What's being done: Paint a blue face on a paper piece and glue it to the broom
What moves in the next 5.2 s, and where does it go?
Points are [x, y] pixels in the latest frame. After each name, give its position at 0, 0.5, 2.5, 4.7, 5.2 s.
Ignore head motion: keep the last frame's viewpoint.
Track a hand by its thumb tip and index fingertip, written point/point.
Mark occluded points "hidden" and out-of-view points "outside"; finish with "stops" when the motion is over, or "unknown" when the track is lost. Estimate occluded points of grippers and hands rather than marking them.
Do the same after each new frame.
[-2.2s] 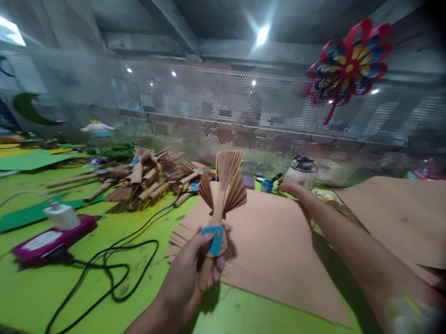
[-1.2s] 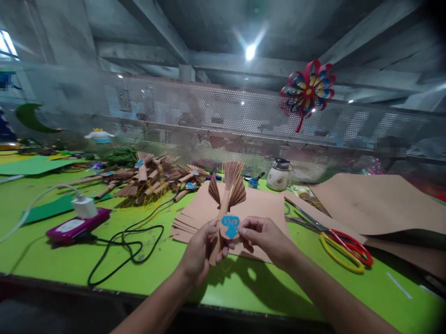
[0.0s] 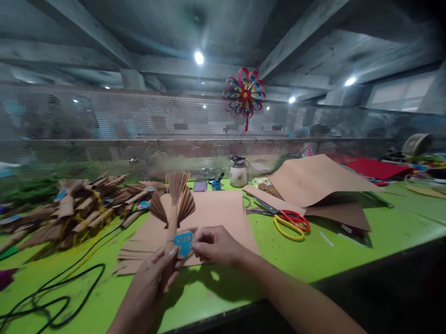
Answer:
brown paper broom: [173, 219] [158, 233] [62, 271] hidden [78, 251]
paper cutout with blue face: [184, 244] [181, 252] [106, 304] hidden [121, 274]
blue hot glue gun: hidden hidden [168, 193] hidden [160, 164]
left hand: [181, 252]/[180, 249] [174, 256]/[172, 257] [91, 310]/[93, 310] unknown
right hand: [188, 250]/[196, 251] [184, 256]/[197, 258] [192, 201]/[193, 195] unknown

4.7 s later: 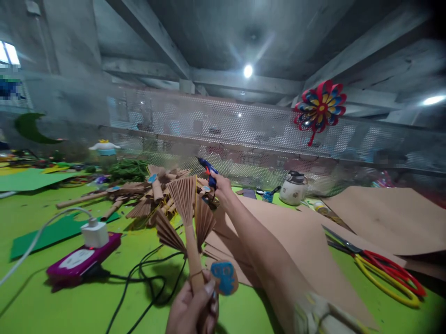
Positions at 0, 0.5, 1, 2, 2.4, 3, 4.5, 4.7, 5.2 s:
brown paper broom: hidden [208, 235] [235, 228] [272, 219] [272, 218] [272, 220] stops
paper cutout with blue face: hidden [245, 272] [266, 267] [299, 260] [298, 260] [295, 263] [298, 263] [296, 260] [296, 260]
blue hot glue gun: hidden [275, 165] [349, 220] [321, 231] [322, 230] [318, 230] [317, 229] [318, 231] [316, 233]

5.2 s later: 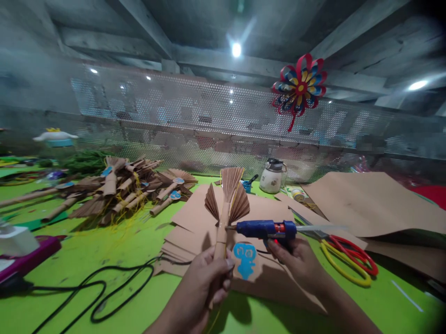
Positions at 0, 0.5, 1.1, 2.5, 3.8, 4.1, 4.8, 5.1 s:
brown paper broom: [224, 217] [225, 218] [227, 217] [193, 210] [201, 209] [211, 213] [219, 217] [219, 216]
paper cutout with blue face: [245, 260] [246, 264] [246, 265] [214, 230] [220, 231] [228, 240] [237, 250] [242, 248]
blue hot glue gun: [268, 230] [264, 232] [263, 231] [263, 221] hidden [260, 207] stops
left hand: [240, 262]/[233, 264] [239, 266]/[234, 264] [239, 267]/[234, 267] [209, 237]/[204, 237] [211, 229]/[215, 228] [219, 236]/[222, 236] [231, 250]/[225, 256] [232, 257]/[226, 256]
right hand: [268, 242]/[267, 254] [264, 241]/[264, 252] [263, 242]/[264, 255] [254, 219]/[256, 224] unknown

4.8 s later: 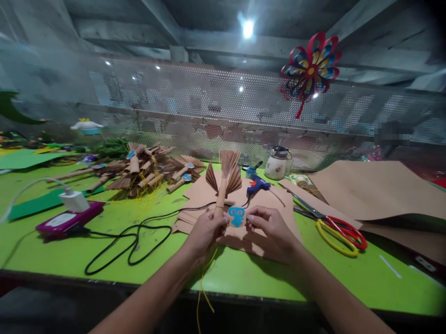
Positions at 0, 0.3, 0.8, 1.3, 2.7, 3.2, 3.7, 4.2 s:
brown paper broom: [222, 191] [223, 190] [231, 193] stops
paper cutout with blue face: [236, 216] [240, 215] [234, 190] [231, 195] stops
left hand: [232, 217]/[227, 221] [231, 220]/[227, 220] [231, 224]/[233, 222] [233, 226]/[235, 224] [228, 208]/[233, 226] stops
right hand: [245, 219]/[244, 222] [246, 219]/[249, 223] [242, 194]/[245, 201] [237, 198]/[242, 205] [236, 199]/[242, 207] stops

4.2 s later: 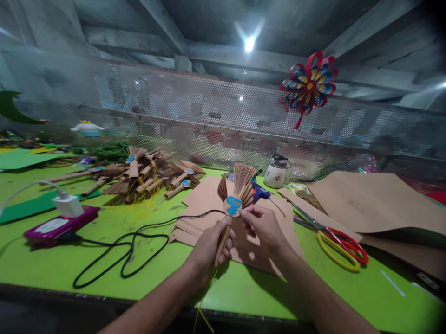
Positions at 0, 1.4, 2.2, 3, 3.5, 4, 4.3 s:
brown paper broom: [233, 205] [229, 203] [234, 205] [235, 206] [233, 204] [231, 202] [219, 199]
paper cutout with blue face: [233, 206] [229, 203] [235, 206] [236, 207] [232, 205] [230, 203] [219, 198]
left hand: [229, 217]/[234, 236] [225, 216]/[231, 233] [229, 219]/[235, 236] [232, 219]/[236, 237] [227, 217]/[234, 236] [224, 216]/[232, 233] [220, 214]/[227, 222]
right hand: [239, 211]/[243, 220] [240, 211]/[241, 219] [233, 208]/[236, 214] [234, 209]/[237, 213] unknown

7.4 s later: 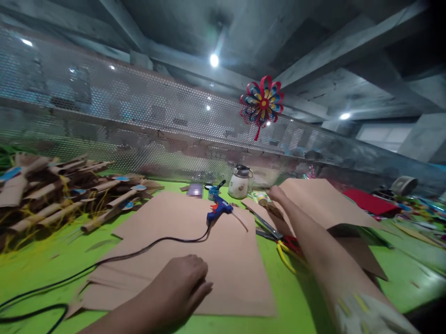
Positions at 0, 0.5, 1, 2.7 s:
spool of yellow string: hidden [270, 187] [262, 205] [270, 206]
large bent brown paper sheet: [322, 202] [322, 202] [322, 202] [349, 197]
left hand: [209, 282]/[198, 289] [210, 283]/[198, 288] [206, 285]/[198, 288] [202, 266]/[192, 274]

